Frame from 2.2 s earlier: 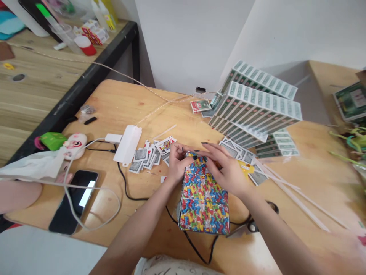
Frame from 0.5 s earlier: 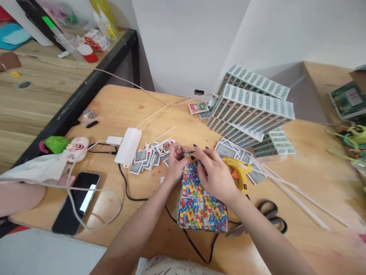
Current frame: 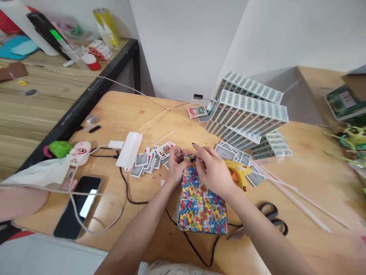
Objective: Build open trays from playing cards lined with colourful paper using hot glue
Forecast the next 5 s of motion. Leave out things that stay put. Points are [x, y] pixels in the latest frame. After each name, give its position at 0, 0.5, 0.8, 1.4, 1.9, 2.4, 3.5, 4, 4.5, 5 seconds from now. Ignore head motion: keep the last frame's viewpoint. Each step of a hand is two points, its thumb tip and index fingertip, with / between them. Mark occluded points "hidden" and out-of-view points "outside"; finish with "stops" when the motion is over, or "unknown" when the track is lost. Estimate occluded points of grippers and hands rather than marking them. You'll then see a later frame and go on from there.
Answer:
right hand: [198, 160]/[192, 145] [211, 149]/[207, 144] [211, 151]/[206, 148] [212, 152]/[212, 145] [210, 141]/[211, 143] [210, 156]/[201, 150] [196, 166]/[195, 165] [192, 161]/[189, 157] [209, 166]/[198, 160] [209, 162]/[198, 158]

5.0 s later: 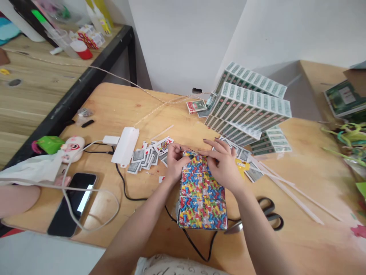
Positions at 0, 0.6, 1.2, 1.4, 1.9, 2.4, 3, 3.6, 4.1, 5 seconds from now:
left hand: [193, 156]/[180, 151] [193, 156]/[180, 151] [191, 157]/[180, 151] [191, 157]/[180, 151] [192, 156]/[180, 152] [192, 156]/[181, 151] [193, 155]/[181, 152] [209, 169]/[213, 167] [209, 169]/[216, 168] [181, 150]/[184, 147]
right hand: [208, 159]/[197, 155] [264, 170]/[280, 147] [243, 172]/[240, 153] [252, 171]/[254, 157] [269, 171]/[270, 165] [257, 171]/[255, 164] [248, 170]/[250, 166] [222, 170]/[226, 158] [221, 171]/[228, 165] [221, 163]/[225, 161]

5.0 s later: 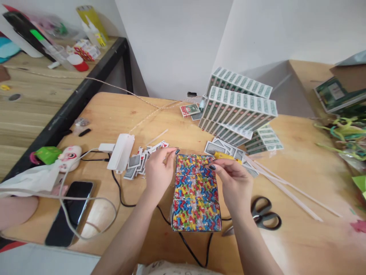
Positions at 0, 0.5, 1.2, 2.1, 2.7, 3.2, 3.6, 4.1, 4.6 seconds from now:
left hand: [174, 153]/[177, 151] [185, 154]/[187, 153] [193, 153]/[192, 155] [154, 151]/[156, 150] [153, 159]/[156, 157] [201, 169]/[208, 162] [178, 154]/[182, 157] [158, 160]/[160, 157] [169, 160]/[170, 154]
right hand: [213, 164]/[216, 163] [195, 162]/[189, 155] [210, 159]/[205, 149] [228, 167]/[232, 159] [224, 184]/[227, 177] [218, 170]/[216, 157] [220, 161]/[209, 157] [223, 148]/[219, 148] [234, 138]/[229, 139]

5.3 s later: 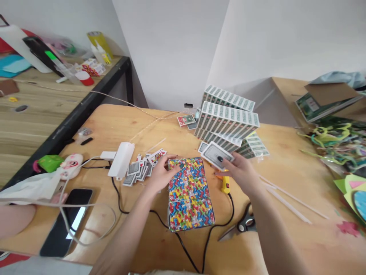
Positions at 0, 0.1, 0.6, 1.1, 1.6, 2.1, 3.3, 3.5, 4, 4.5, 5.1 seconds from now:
playing-card tray with colourful paper: [190, 194] [190, 194] [183, 152] [183, 167] [177, 165] [176, 168] [177, 167] [177, 167] [178, 168] [210, 188] [193, 191]
six of spades playing card: [217, 156] [212, 164] [214, 151] [209, 150] [233, 166] [215, 180] [209, 179] [209, 179] [209, 185] [183, 167] [172, 171]
left hand: [179, 166]/[176, 158] [179, 169]/[177, 160] [177, 175]/[169, 146] [193, 196]/[186, 165] [200, 183]/[199, 189] [199, 189]/[200, 186] [202, 188]/[202, 181] [201, 187]/[202, 179] [201, 186]/[202, 188] [203, 183]/[205, 172] [169, 164]/[174, 160]
right hand: [219, 158]/[220, 157] [214, 165]/[214, 164] [219, 158]/[218, 160] [214, 156]/[216, 160] [237, 167]/[236, 166] [219, 180]/[215, 173] [211, 180]/[208, 186] [211, 179]/[207, 185] [212, 175]/[207, 186] unknown

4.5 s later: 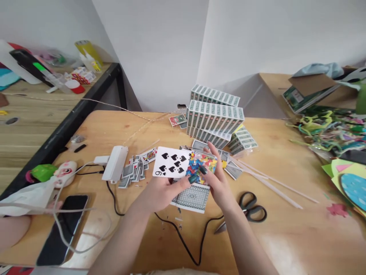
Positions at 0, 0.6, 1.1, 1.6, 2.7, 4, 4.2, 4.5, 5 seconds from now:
playing-card tray with colourful paper: [196, 180] [181, 183] [181, 183] [180, 185] [181, 189] [176, 186] [176, 185] [175, 187] [174, 189]
six of spades playing card: [172, 163] [161, 167] [162, 168] [162, 170] [188, 172] [180, 170] [180, 169] [180, 169] [177, 172]
left hand: [190, 176]/[194, 166] [156, 161]/[162, 157] [157, 163]/[163, 162] [159, 171]/[166, 160] [180, 167]/[187, 164] [174, 162]/[180, 159] [172, 161]/[177, 161] [181, 179]/[181, 173] [174, 169]/[176, 175]

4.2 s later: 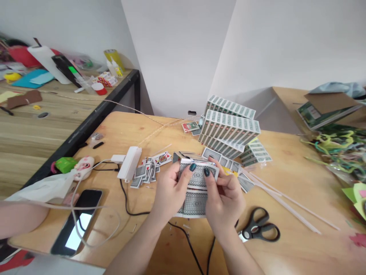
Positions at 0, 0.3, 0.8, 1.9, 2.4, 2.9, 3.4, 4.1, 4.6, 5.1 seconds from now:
playing-card tray with colourful paper: [194, 191] [194, 192] [193, 194] [191, 195] [185, 202] [185, 204] [185, 199] [192, 204] [188, 200] [200, 199]
six of spades playing card: [198, 176] [199, 175] [196, 178] [195, 179] [184, 185] [188, 188] [187, 182] [188, 181] [187, 177] [211, 180]
left hand: [192, 167]/[195, 168] [200, 185]/[199, 180] [194, 175]/[193, 180] unknown
right hand: [209, 176]/[216, 189] [211, 172]/[218, 186] [207, 176]/[214, 189] [206, 177]/[212, 190] [208, 181]/[214, 171] [203, 185]/[209, 179] [198, 183]/[208, 182] [199, 179]/[195, 169] [199, 185]/[198, 162] [210, 181]/[215, 175]

